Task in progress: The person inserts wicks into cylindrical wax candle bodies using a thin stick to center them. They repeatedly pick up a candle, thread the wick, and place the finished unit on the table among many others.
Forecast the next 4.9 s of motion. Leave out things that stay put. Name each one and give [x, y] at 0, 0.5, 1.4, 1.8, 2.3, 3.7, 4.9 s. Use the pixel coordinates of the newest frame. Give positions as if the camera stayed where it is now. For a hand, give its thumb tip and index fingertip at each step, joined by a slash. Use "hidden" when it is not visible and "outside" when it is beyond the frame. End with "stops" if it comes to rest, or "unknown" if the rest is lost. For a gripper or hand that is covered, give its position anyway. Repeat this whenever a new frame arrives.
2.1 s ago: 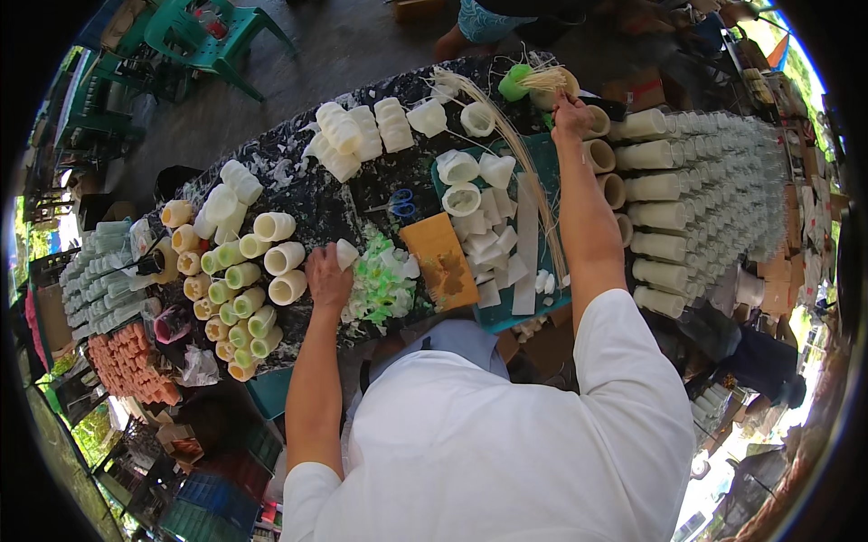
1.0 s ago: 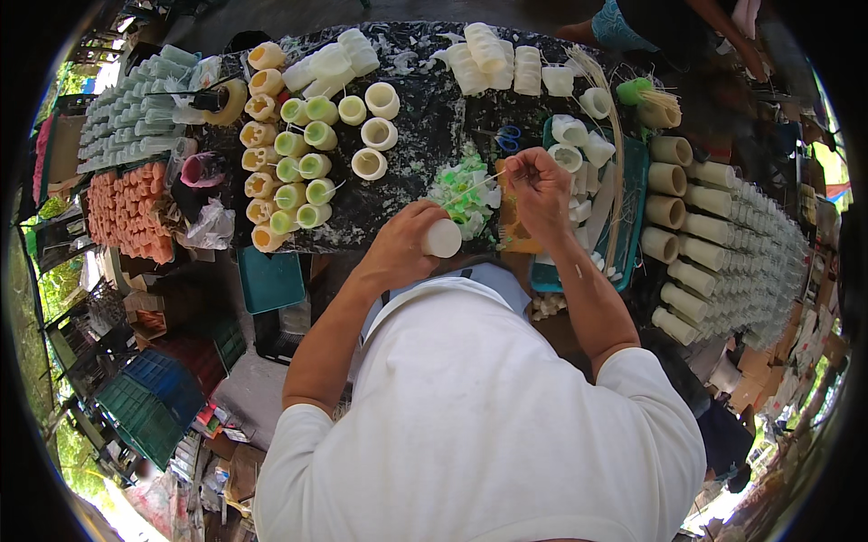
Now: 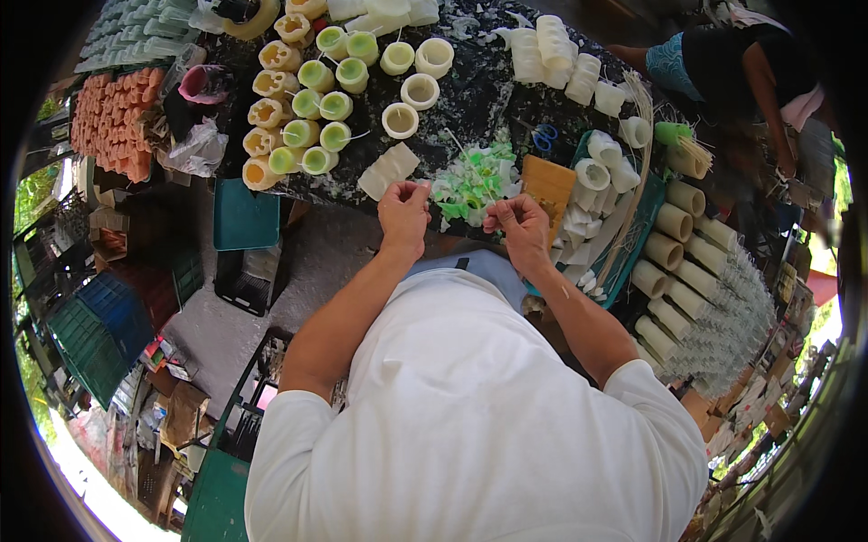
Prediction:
white ribbed wax candle: [388, 171] [388, 171] [388, 171] [388, 171] [388, 171] [388, 171] [402, 160]
blue-handled scissors: [540, 135] [540, 135] [487, 186] [471, 180] [476, 177] [510, 148] [519, 147]
thin cream wick: [468, 169] [459, 139] [461, 204] [448, 204] [433, 194] [437, 201] [515, 155]
left hand: [426, 181]/[424, 187] [463, 145]/[470, 142] [471, 165]/[474, 152] [460, 161]/[462, 148] [452, 156]/[457, 145] [445, 169]/[447, 164] [416, 179]/[398, 150]
right hand: [499, 201]/[496, 208] [500, 184]/[503, 189] [472, 193]/[474, 204] [454, 184]/[461, 194] [459, 179]/[462, 191] [525, 152]/[525, 153] [475, 161]/[474, 157]

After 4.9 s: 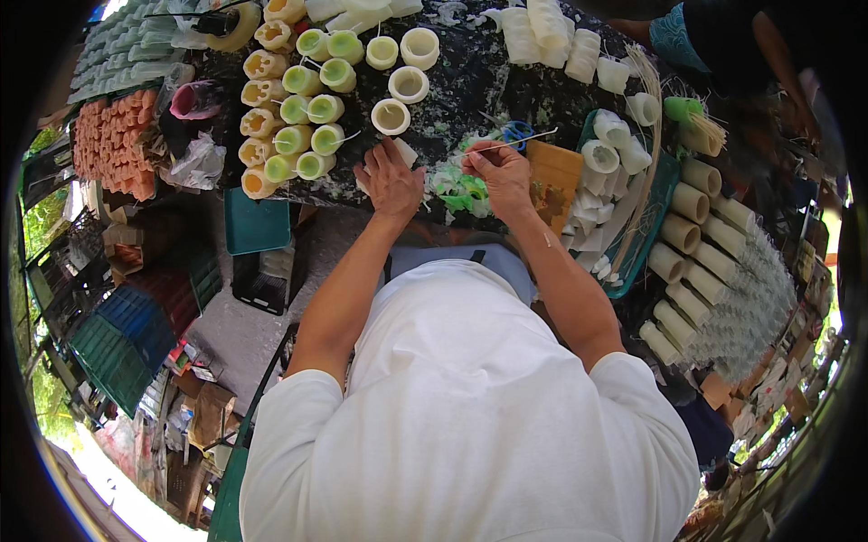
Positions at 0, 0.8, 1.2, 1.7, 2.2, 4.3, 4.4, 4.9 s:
white ribbed wax candle: [399, 154] [426, 185] [429, 185] [429, 187] [443, 178] [464, 148] [470, 154] [459, 178]
thin cream wick: [515, 141] [548, 198] [550, 188] [508, 157] [539, 144] hidden hidden hidden
left hand: [417, 172]/[395, 144] [452, 193]/[435, 169] [452, 192]/[436, 168] [457, 203]/[441, 157] [462, 193]/[447, 145] [438, 113]/[440, 104] [442, 121]/[448, 117] [426, 170]/[431, 167]
right hand: [473, 150]/[473, 146] [465, 192]/[479, 173] [463, 190]/[477, 164] [457, 189]/[457, 173] [473, 173]/[475, 163] [505, 194]/[506, 185] [505, 194]/[513, 167] [475, 211]/[487, 156]

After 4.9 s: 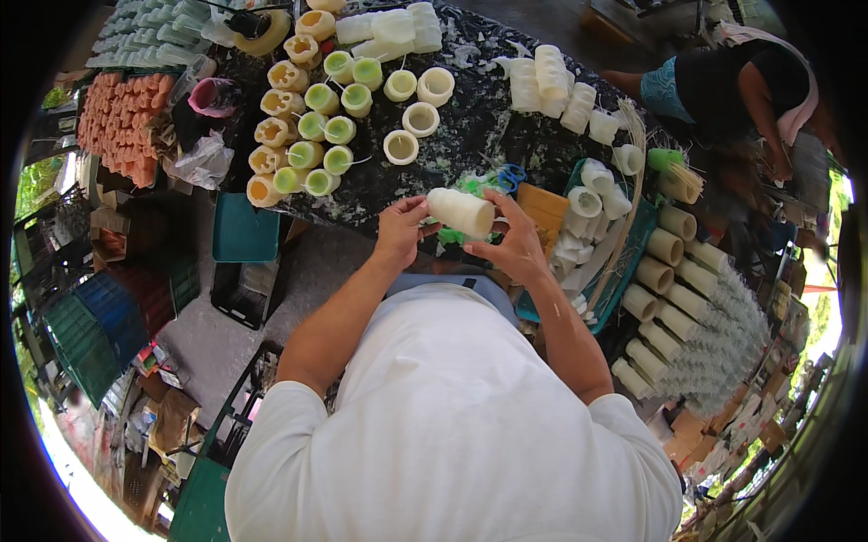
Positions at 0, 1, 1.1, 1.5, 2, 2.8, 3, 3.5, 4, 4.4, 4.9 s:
white ribbed wax candle: [460, 211] [382, 184] stops
white ribbed wax candle: [551, 72] [551, 72] [554, 72] [519, 147] [499, 164] [475, 164] [481, 172] [551, 194] [503, 207] [520, 210] [510, 206]
thin cream wick: hidden hidden hidden hidden hidden hidden hidden [604, 180] [541, 180] [556, 184] [569, 185]
left hand: [425, 202]/[429, 199] [389, 210]/[372, 197] [403, 228]/[391, 215] [512, 148]/[504, 130] [489, 173]/[486, 157] [470, 174]/[459, 149] [474, 182]/[466, 155] [533, 194]/[534, 179] [485, 177]/[487, 179] [501, 184]/[504, 182] [492, 164]/[484, 156]
right hand: [469, 244]/[484, 195] [546, 114]/[553, 97] [556, 95]/[564, 74] [524, 176]/[527, 160] [492, 189]/[513, 155] [677, 182]/[672, 184] [681, 183]/[674, 184] [649, 207]/[644, 204] [591, 188]/[585, 186] [521, 187]/[514, 176] [537, 177]/[531, 173]

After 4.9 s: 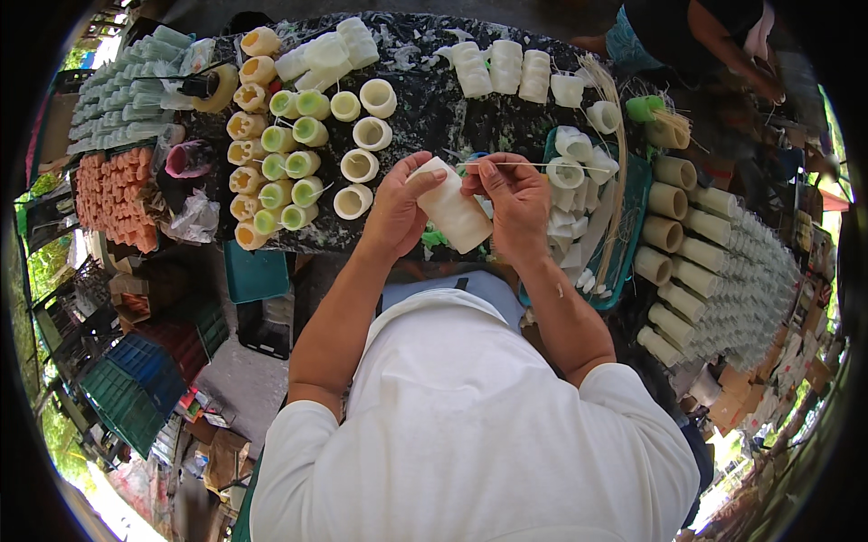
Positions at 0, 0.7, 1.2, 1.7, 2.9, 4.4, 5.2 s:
white ribbed wax candle: [450, 205] [447, 165] [414, 168] [414, 168] [414, 168] [416, 173] [423, 204]
blue-handled scissors: [475, 161] [475, 161] [475, 161] [485, 165] [467, 199] hidden [476, 158]
thin cream wick: [522, 164] [489, 125] [467, 160] [452, 145] [448, 166] [485, 145] [511, 170]
left hand: [436, 164]/[435, 156] [450, 178]/[455, 134] [450, 173]/[466, 159] [451, 159]/[454, 139] [441, 184]/[451, 158] [438, 182]/[410, 158] [443, 209]/[428, 186]
right hand: [485, 164]/[479, 161] [474, 169]/[472, 166] [481, 167]/[481, 172] [477, 178]/[488, 176] [453, 206]/[462, 213] [442, 168]/[439, 164] [448, 195]/[449, 191]

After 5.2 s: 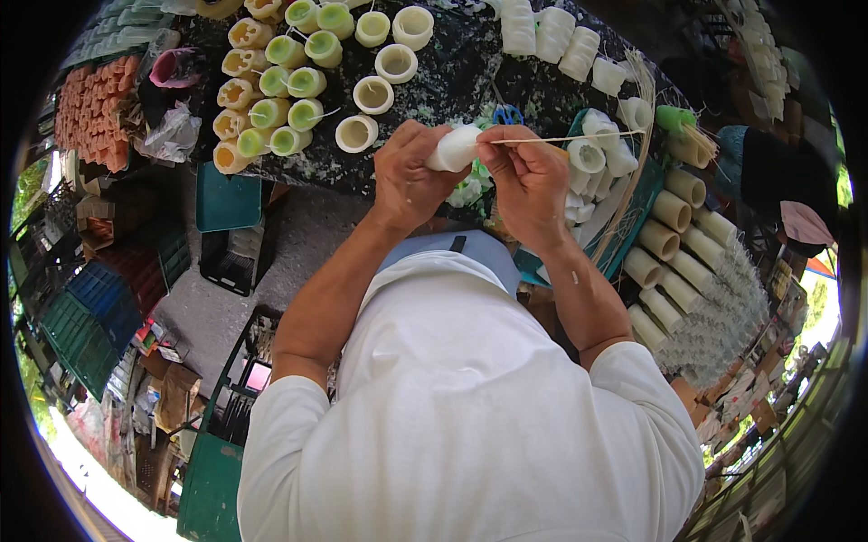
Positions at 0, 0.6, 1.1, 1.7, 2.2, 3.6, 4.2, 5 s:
white ribbed wax candle: [453, 149] [456, 159] [453, 166] [449, 163] [418, 151] [393, 195] [339, 175] [345, 158]
thin cream wick: [559, 138] [558, 140] [548, 170] [532, 152] hidden hidden hidden hidden
left hand: [465, 161]/[456, 132] [475, 172]/[459, 132] [467, 177]/[455, 138] [462, 173]/[452, 132] [379, 101]/[402, 101] [362, 184]/[369, 181] [361, 178]/[338, 153] [369, 208]/[334, 185]
right hand: [481, 146]/[483, 143] [480, 154]/[480, 151] [478, 166]/[480, 160] [470, 164]/[471, 154] [487, 150]/[492, 136] [426, 204]/[426, 203] [344, 181]/[344, 172] [385, 175]/[390, 149]

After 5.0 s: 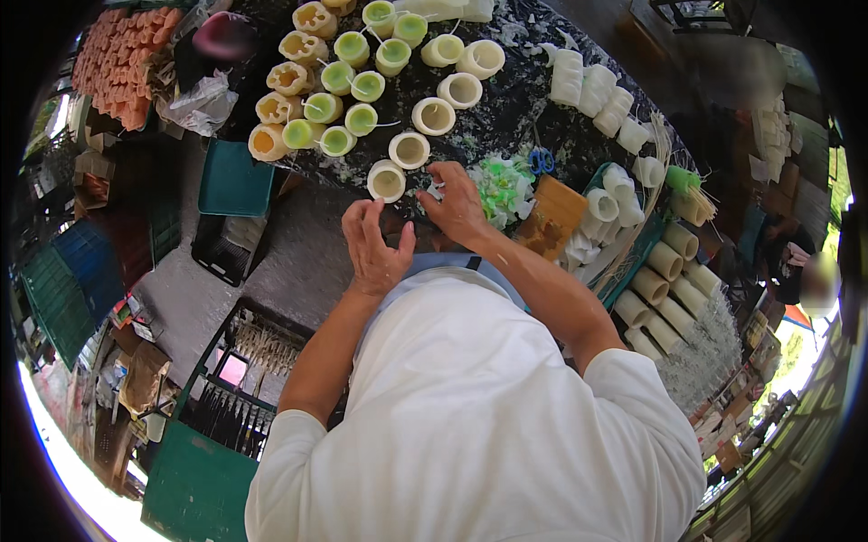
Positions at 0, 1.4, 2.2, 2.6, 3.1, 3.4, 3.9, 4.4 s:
bunch of cream wicks: hidden [690, 195] [691, 199] [691, 202] [689, 199] [691, 191] [701, 249] [674, 252]
left hand: [406, 224]/[380, 197] [598, 221]/[613, 205] [562, 208]/[571, 193] [574, 214]/[583, 197] [667, 173]/[684, 140] [689, 185]/[697, 181] [692, 183]/[699, 180] [652, 217]/[672, 208]
right hand: [422, 194]/[431, 170] [692, 195]/[693, 196] [700, 208]/[701, 207] [681, 199]/[690, 200] [684, 188]/[688, 191] [689, 187]/[690, 188] [711, 242]/[708, 241] [685, 261]/[683, 258]

